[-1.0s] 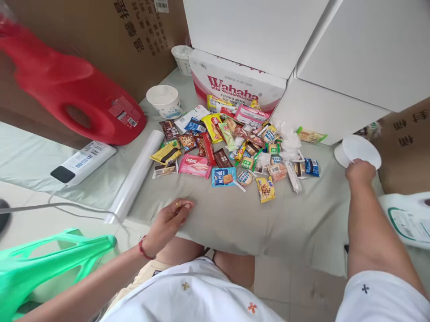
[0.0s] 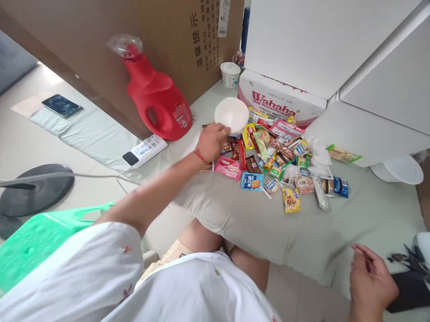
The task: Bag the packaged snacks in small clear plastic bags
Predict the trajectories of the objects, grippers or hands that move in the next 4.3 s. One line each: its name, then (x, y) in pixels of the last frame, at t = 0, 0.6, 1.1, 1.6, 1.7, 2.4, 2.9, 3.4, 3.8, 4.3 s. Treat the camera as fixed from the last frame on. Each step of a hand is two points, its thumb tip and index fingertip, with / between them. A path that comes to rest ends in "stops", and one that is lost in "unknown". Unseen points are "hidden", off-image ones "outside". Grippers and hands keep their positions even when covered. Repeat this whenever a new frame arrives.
white printed paper cup: (231, 115) (296, 219) (289, 219) (392, 228) outside hidden hidden hidden hidden hidden
wad of clear plastic bags: (230, 118) (290, 217) (273, 216) (258, 215) (248, 214) (251, 190) (307, 222) (340, 160) (345, 171) (345, 171)
clear plastic bag: hidden hidden hidden hidden hidden hidden hidden hidden (300, 175) (273, 210)
left hand: (229, 135)/(230, 136) (275, 222)/(282, 217) (288, 228)/(293, 214) (260, 223)/(263, 213) (250, 219)/(252, 206) (261, 194)/(252, 190) (299, 246)/(300, 220) (221, 204)/(224, 201) (224, 209)/(227, 208) (260, 214)/(254, 217)
right hand: (351, 245)/(351, 241) (323, 227)/(300, 202) (305, 228)/(295, 212) outside/(402, 224) outside (337, 256)/(335, 255) (311, 230)/(318, 215) (330, 157)/(333, 150) (304, 176)/(303, 175) (275, 218)/(278, 220)

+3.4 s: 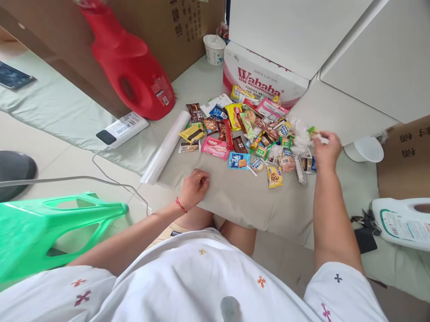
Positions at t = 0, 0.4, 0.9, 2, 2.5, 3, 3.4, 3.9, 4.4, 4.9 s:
wad of clear plastic bags: (318, 140) (322, 149) stops
clear plastic bag: hidden (282, 152) (257, 184) (259, 190) (261, 196) (258, 190) (253, 190) (253, 197) (238, 185) (236, 187)
left hand: (208, 181)/(212, 179) (211, 185)/(214, 185) (245, 186)/(240, 191) (250, 196)/(250, 170) (247, 184)/(243, 184) (247, 189)/(244, 191) (229, 169)/(224, 174) (225, 171)/(221, 170) (264, 204)/(255, 210) (255, 210)/(251, 215)
right hand: (310, 136)/(313, 129) (286, 153)/(286, 152) (259, 189)/(261, 192) (272, 196)/(275, 198) (283, 196)/(285, 200) (264, 189)/(264, 193) (282, 205)/(282, 210) (292, 200)/(291, 197) (259, 211)/(255, 209) (262, 205)/(263, 203)

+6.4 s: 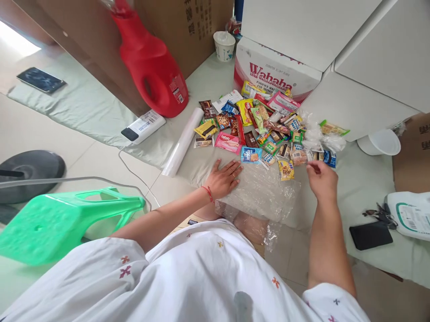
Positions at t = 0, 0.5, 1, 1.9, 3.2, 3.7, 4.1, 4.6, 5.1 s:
clear plastic bag: (263, 195) (261, 192) (254, 191) (250, 194) (247, 197) (252, 192) (243, 192) stops
red snack bar: hidden (283, 132) (274, 149) (256, 184) (267, 174) (276, 172) (262, 196) (259, 190) (263, 192)
brown snack bar: hidden hidden hidden (256, 173) (254, 174) (270, 175) (258, 190) (254, 186) (257, 184)
left hand: (239, 181)/(245, 169) (239, 180)/(243, 169) (239, 180)/(243, 168) (240, 182)/(242, 164) (233, 177)/(247, 169) (234, 176)/(246, 169) (233, 176)/(245, 169) (240, 168)/(237, 161) (240, 165)/(235, 157)
right hand: (306, 166)/(305, 164) (283, 140)/(285, 140) unknown

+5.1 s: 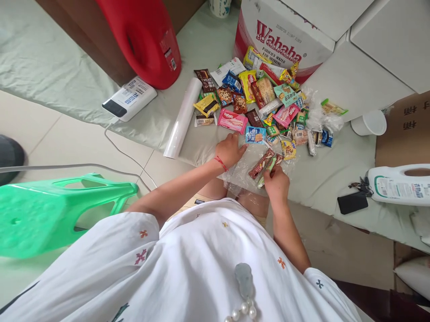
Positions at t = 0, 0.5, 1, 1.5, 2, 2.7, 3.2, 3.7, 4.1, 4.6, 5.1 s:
clear plastic bag: (247, 171) (247, 172) (249, 173) (247, 173) (248, 173) (255, 173) (261, 175) (262, 175) (261, 174) (263, 170) (256, 166)
red snack bar: (267, 171) (271, 168) (280, 167) (265, 156) (260, 167) (261, 174) (261, 174) (261, 174) (261, 174) (262, 170) (251, 168)
left hand: (245, 145)/(238, 137) (240, 145)/(240, 147) (240, 144)/(239, 145) (240, 145)/(239, 145) (239, 143)/(240, 142) (263, 138)/(270, 136) (234, 175)/(242, 174) (227, 182)/(239, 177) (240, 181)/(239, 178) (243, 152)/(239, 156) (240, 155)/(238, 153)
right hand: (267, 170)/(269, 169) (273, 166)/(278, 168) (276, 165)/(280, 168) (264, 163)/(270, 160) (267, 173)/(265, 162) (290, 151)/(287, 150) (270, 199)/(273, 190) (273, 200)/(268, 198) (280, 198)/(271, 196) (295, 169)/(295, 171) (257, 169)/(256, 159)

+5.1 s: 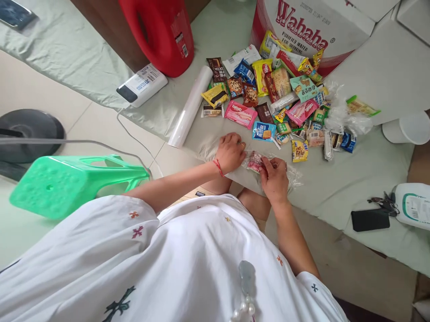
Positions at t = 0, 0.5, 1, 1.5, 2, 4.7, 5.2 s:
clear plastic bag: (261, 165) (274, 170) (278, 172) (273, 164) (267, 167) (417, 119) (417, 119)
red snack bar: (256, 166) (273, 176) (274, 176) (270, 172) (267, 169) hidden hidden
brown snack bar: (258, 159) (275, 167) (278, 168) hidden hidden hidden hidden
left hand: (245, 152)/(243, 149) (264, 164)/(267, 160) (263, 169)/(269, 167) (261, 172)/(269, 164) (260, 174)/(277, 154) (228, 149)/(233, 149) (229, 154)/(234, 153)
right hand: (261, 168)/(261, 158) (285, 169)/(288, 159) (294, 170)/(296, 174) (264, 172)/(267, 160) (269, 170)/(269, 156) (300, 174)/(299, 175) (353, 124)/(363, 123)

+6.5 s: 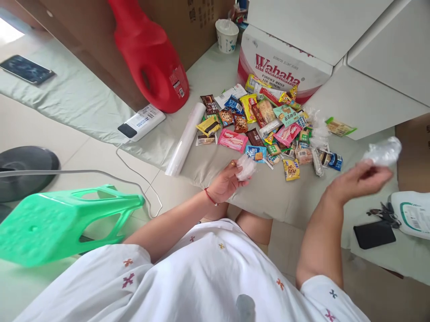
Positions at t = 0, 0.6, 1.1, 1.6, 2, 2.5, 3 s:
wad of clear plastic bags: (245, 167) (254, 167) (248, 171) (331, 114) (323, 124) stops
small folded clear plastic bag: (383, 152) (269, 170) (338, 156) (325, 195) (278, 174) (268, 182) (264, 185)
left hand: (243, 168)/(240, 165) (248, 162)/(244, 161) (245, 165)/(244, 165) (321, 117)/(311, 117) (274, 185)/(266, 190) (266, 180)/(259, 182) (268, 191)/(265, 180)
right hand: (364, 154)/(356, 156) (269, 175)/(272, 177) (338, 165)/(344, 167) (328, 201)/(333, 205) (281, 181)/(283, 182) (277, 186)/(274, 185) (273, 183)/(272, 185)

